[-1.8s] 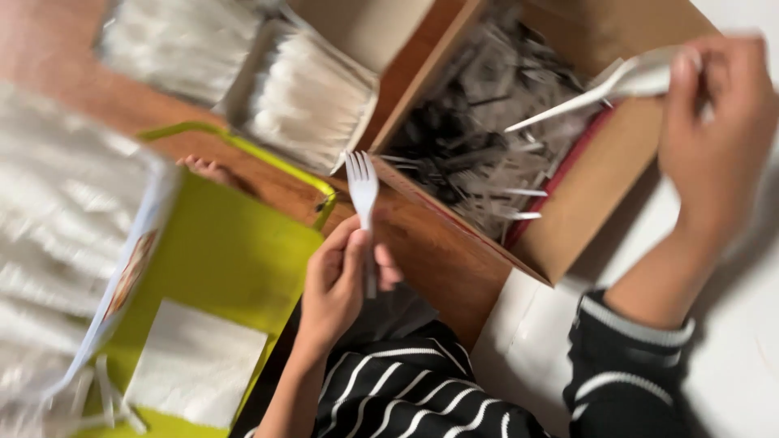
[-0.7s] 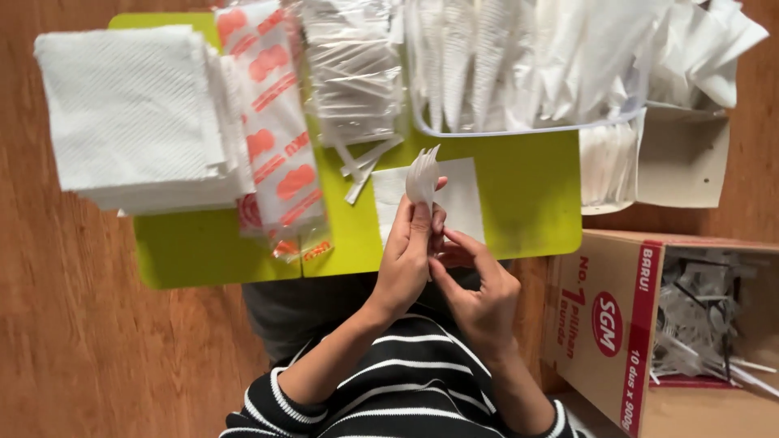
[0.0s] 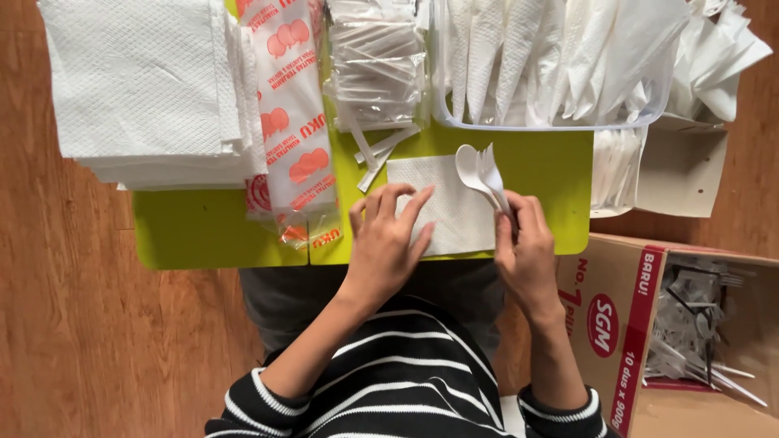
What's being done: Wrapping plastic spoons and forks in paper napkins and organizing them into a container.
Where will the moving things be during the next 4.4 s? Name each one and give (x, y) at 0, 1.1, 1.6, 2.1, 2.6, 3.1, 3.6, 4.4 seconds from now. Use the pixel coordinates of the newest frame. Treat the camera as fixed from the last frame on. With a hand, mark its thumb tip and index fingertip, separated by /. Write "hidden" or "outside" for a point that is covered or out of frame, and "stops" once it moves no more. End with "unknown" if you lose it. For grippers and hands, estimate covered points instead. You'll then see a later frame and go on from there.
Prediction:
white plastic fork: (500, 197) (506, 187) (451, 195) (446, 197) (441, 196) stops
white plastic spoon: (486, 191) (431, 190) (431, 190) (431, 190) (431, 190) (431, 190) hidden hidden
left hand: (429, 225)/(430, 190) (418, 223)/(398, 186) (418, 222)/(397, 185) (418, 222)/(398, 185) (417, 222)/(404, 185) (423, 226)/(401, 186) (387, 237)/(405, 220) (404, 219)/(408, 221)
right hand: (502, 212)/(497, 196) (510, 202)/(511, 183) (459, 209)/(463, 198) (444, 205)/(450, 192) (447, 208)/(449, 201) (444, 208)/(447, 203) (447, 210)/(450, 203) (448, 212)/(454, 208)

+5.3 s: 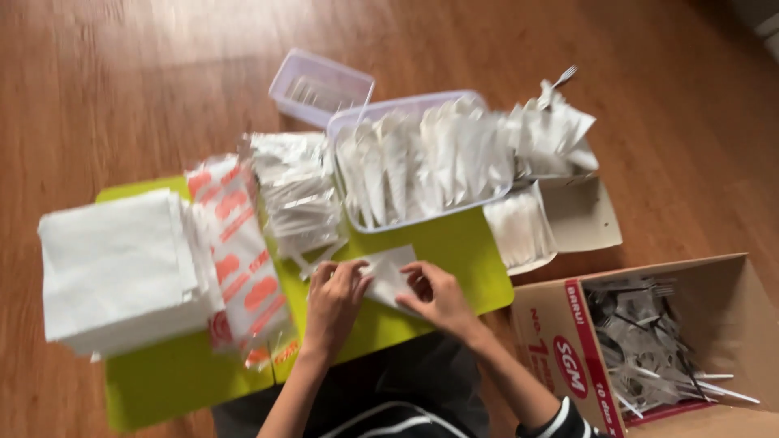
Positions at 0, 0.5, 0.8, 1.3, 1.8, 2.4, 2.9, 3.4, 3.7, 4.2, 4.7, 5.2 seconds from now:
white paper napkin: (387, 277) (390, 274) (381, 279) (382, 284) (368, 287) (364, 295) (368, 299) (373, 289) (384, 287) (394, 317) (398, 284) (389, 280)
left hand: (372, 278)/(366, 267) (370, 287)/(372, 271) (383, 323)/(385, 291) (387, 329)/(384, 292) (388, 329)/(386, 295) (372, 310)/(347, 288) (368, 303)/(343, 279) (367, 301)/(340, 285) (368, 288)/(377, 288) (395, 325)/(388, 317) (398, 295)/(382, 292) (402, 294)/(386, 288)
right hand: (398, 298)/(402, 272) (392, 304)/(393, 294) (401, 290)/(404, 289) (397, 268)/(403, 265) (389, 309)/(391, 300) (372, 336)/(376, 302) (374, 306)/(384, 285) (379, 299)/(385, 282) (384, 301)/(384, 282) (398, 326)/(385, 314) (392, 296)/(395, 293) (402, 291)/(399, 290)

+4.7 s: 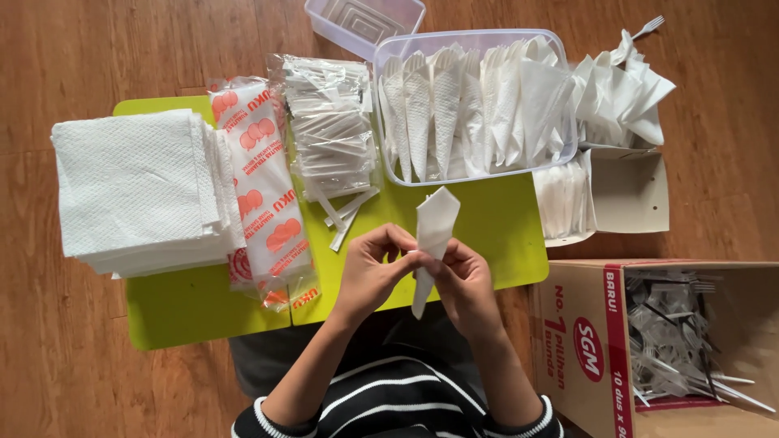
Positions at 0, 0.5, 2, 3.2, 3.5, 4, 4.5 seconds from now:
white paper napkin: (431, 246) (421, 241) (463, 109) hidden hidden hidden hidden
white paper napkin: hidden hidden (130, 184) (145, 172) (138, 172) (224, 193) (322, 255)
left hand: (431, 259)/(413, 253) (435, 258)/(419, 249) (455, 143)/(472, 100) (172, 226)/(173, 207) (128, 209)/(129, 202) (224, 285)/(202, 255) (268, 259)/(274, 260)
right hand: (422, 257)/(426, 255) (434, 254)/(431, 253) (479, 106)/(479, 103) (222, 223)/(185, 217) (237, 203)/(216, 191) (246, 189)/(239, 188) (358, 226)/(360, 216)

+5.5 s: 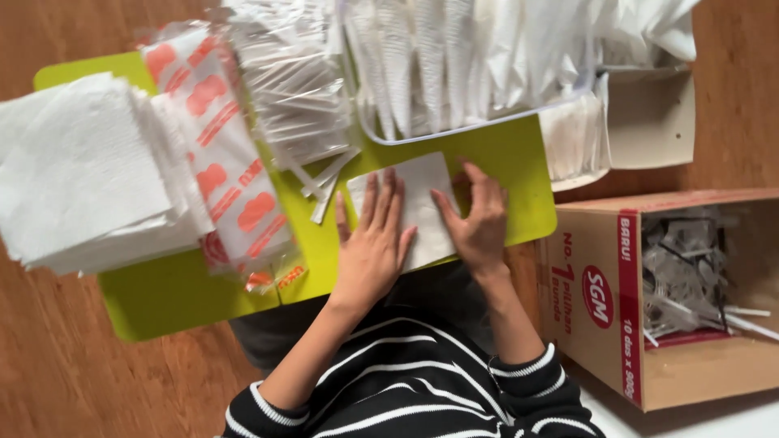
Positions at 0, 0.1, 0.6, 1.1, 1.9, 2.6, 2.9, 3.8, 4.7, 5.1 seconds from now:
white plastic spoon: hidden hidden hidden (689, 319) (710, 282) (731, 274) (743, 238) (732, 290) (419, 213) (395, 218)
white plastic fork: hidden hidden hidden hidden hidden hidden hidden (700, 281) (365, 261) (279, 255)
left hand: (418, 226)/(403, 181) (419, 227)/(404, 184) (442, 238)/(418, 183) (674, 294)/(691, 299) (699, 273)/(691, 270) (717, 260)/(728, 255) (726, 248)/(748, 244) (723, 301)/(716, 283) (377, 251)/(386, 226) (289, 255)/(278, 226)
right hand: (431, 193)/(462, 164) (430, 194)/(456, 173) (565, 220)/(579, 188) (676, 345)/(659, 328) (766, 322)/(773, 324) (615, 299)/(608, 302) (703, 308)/(694, 307) outside (410, 227)/(427, 204) (402, 225)/(392, 216)

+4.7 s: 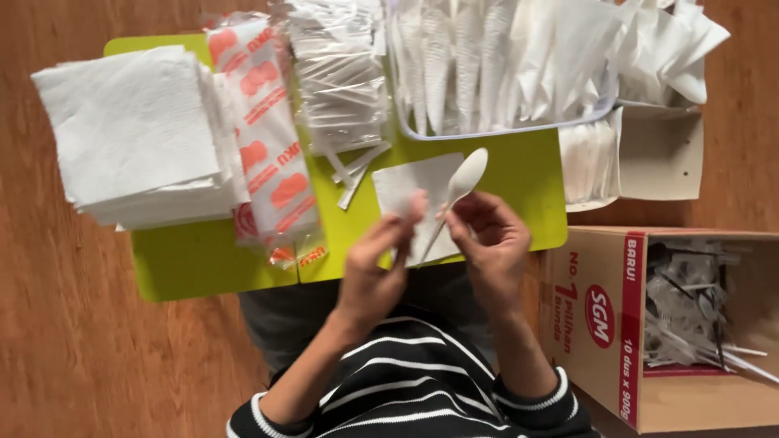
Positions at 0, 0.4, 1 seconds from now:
white plastic spoon: (452, 203) (423, 211) (410, 200)
white plastic fork: (403, 237) (321, 226) (409, 213)
left hand: (413, 230)/(427, 206) (329, 229)/(325, 198) (416, 217)/(381, 167)
right hand: (441, 216)/(459, 198) (428, 220)/(421, 210) (423, 235)/(428, 221)

